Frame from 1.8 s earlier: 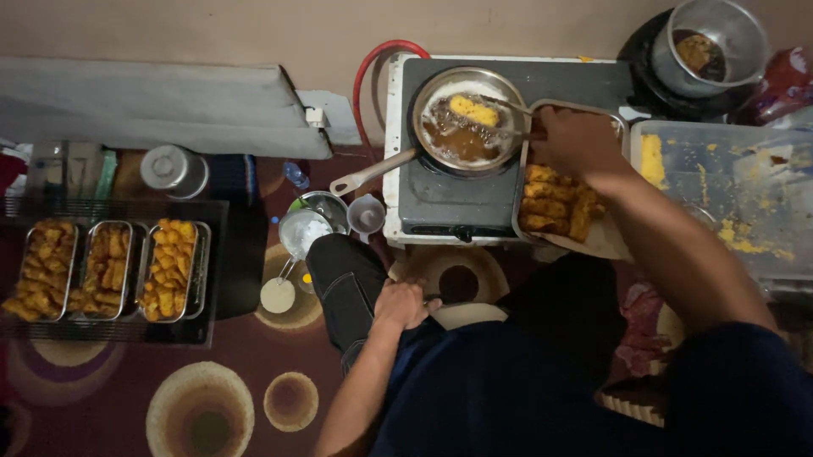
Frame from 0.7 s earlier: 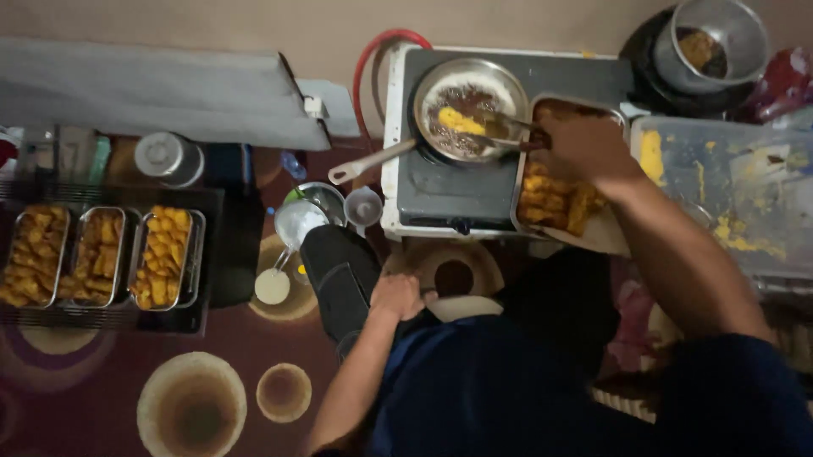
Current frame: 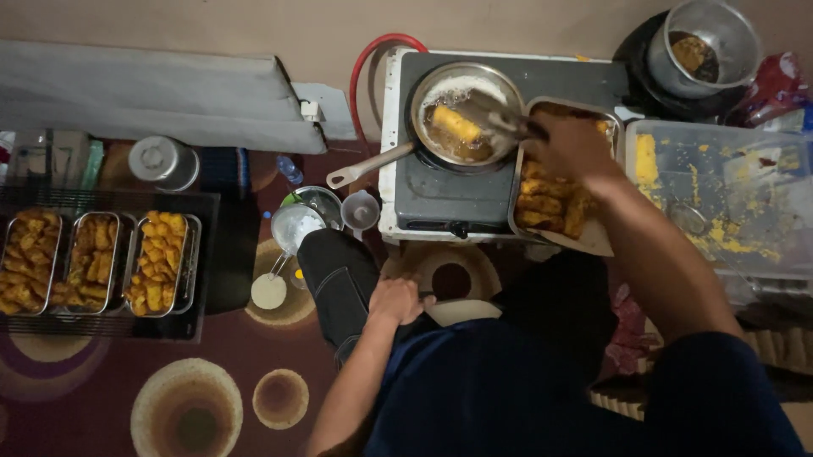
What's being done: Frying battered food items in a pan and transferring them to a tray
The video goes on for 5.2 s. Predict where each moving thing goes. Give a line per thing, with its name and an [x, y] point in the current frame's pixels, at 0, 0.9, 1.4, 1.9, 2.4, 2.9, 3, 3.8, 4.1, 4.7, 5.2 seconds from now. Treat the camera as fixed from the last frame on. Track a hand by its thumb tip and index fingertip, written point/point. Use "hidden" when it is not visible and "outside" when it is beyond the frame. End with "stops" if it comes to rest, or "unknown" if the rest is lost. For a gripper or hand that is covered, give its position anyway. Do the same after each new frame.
metal tongs with black handles: [502, 119] [514, 108] [590, 177] [581, 191] [565, 202] [571, 208] [576, 208] [576, 203] stops
left hand: [423, 297]/[410, 302] [420, 302]/[411, 299] [422, 303]/[410, 299] [433, 299]/[418, 297] [429, 297]/[420, 299] [431, 298]/[418, 299] [432, 297]/[416, 298] [423, 298]/[411, 298] [430, 293]/[420, 285] [431, 292]/[416, 288] [427, 294]/[418, 294]
right hand: [516, 152]/[529, 128] [521, 144]/[544, 117] [582, 224]/[620, 202] [565, 237]/[602, 215] [545, 241]/[586, 214] [556, 239]/[594, 215] [558, 236]/[596, 214] [519, 265]/[522, 260] [459, 288]/[459, 285] [482, 269]/[477, 255] [558, 232]/[611, 206]

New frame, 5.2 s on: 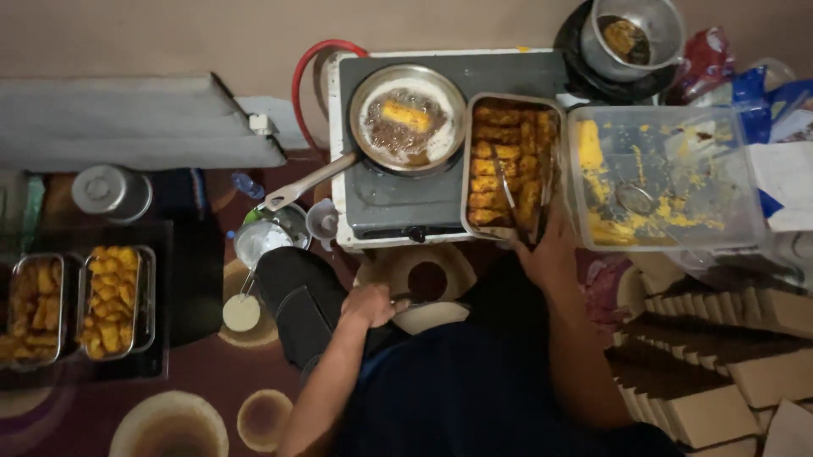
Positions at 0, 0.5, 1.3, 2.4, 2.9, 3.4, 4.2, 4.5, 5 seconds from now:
metal tongs with black handles: [523, 197] [578, 160] [451, 117] [449, 118] [431, 133] [449, 119] [446, 140] [447, 119] [447, 116]
yellow battered roll: [405, 116] [405, 116] [403, 111] [396, 125] [395, 120] [417, 112] [405, 135] [405, 122] [406, 119]
left hand: [391, 305]/[384, 305] [374, 343]/[384, 353] [310, 346]/[363, 335] stops
right hand: [511, 230]/[558, 200] [571, 226]/[582, 193] [468, 137]/[482, 120] [463, 143]/[471, 120] [441, 146]/[454, 124] [458, 136]/[474, 118] [455, 159]/[462, 127] [462, 139]/[472, 127] [470, 139]/[476, 113]

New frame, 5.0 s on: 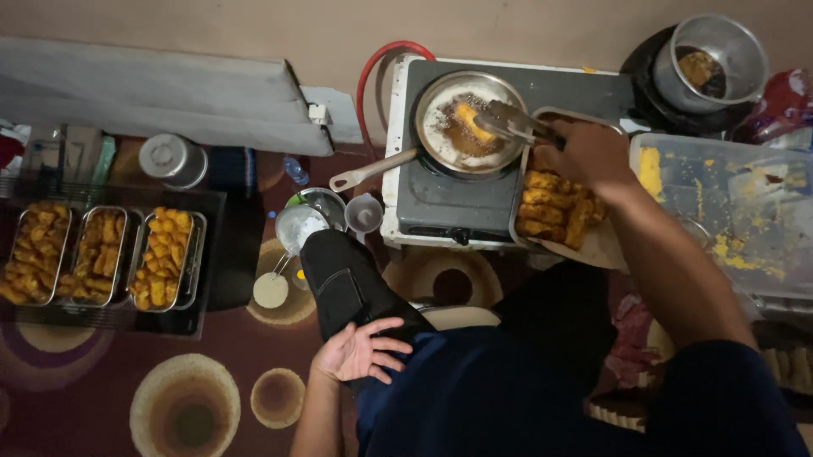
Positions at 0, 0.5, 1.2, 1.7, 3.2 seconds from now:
metal tongs with black handles: [514, 124] [529, 122] [515, 133] [523, 121] [587, 212]
right hand: [537, 148]/[545, 124] [549, 145]/[561, 129] [533, 157]/[548, 142] [538, 132]/[548, 140] [579, 243]/[611, 208]

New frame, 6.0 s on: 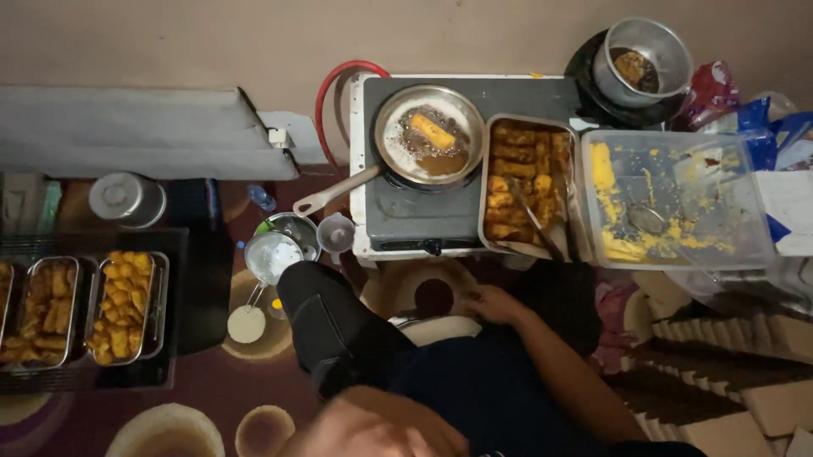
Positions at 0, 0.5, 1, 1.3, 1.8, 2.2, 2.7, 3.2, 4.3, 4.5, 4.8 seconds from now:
right hand: [463, 304]/[461, 298] [459, 301]/[463, 296] [462, 307]/[456, 294] [460, 314]/[455, 301] stops

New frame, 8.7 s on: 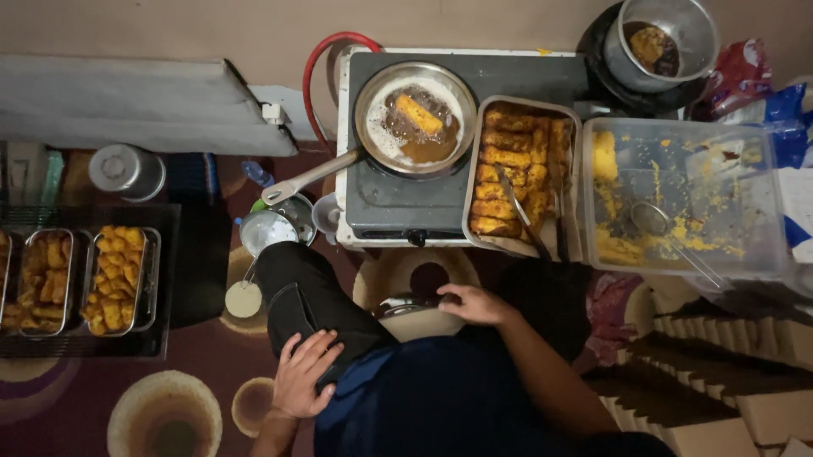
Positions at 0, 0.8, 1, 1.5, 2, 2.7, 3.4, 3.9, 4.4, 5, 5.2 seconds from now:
left hand: [335, 383]/[343, 343] [335, 384]/[344, 343] [334, 384]/[343, 344] [335, 384]/[343, 344] [338, 374]/[345, 336] [465, 374]/[480, 321] [379, 264]/[377, 230] [353, 289]/[402, 265] [360, 280]/[402, 261] [393, 270]/[391, 267] [389, 274]/[390, 269]
right hand: [442, 305]/[439, 291] [442, 306]/[439, 292] [441, 306]/[439, 291] [442, 305]/[439, 291] [440, 299]/[455, 305] [458, 255]/[417, 261] [499, 404]/[401, 359] [386, 375]/[358, 352] [409, 339]/[374, 302] [385, 320]/[373, 307] [389, 309]/[376, 296]

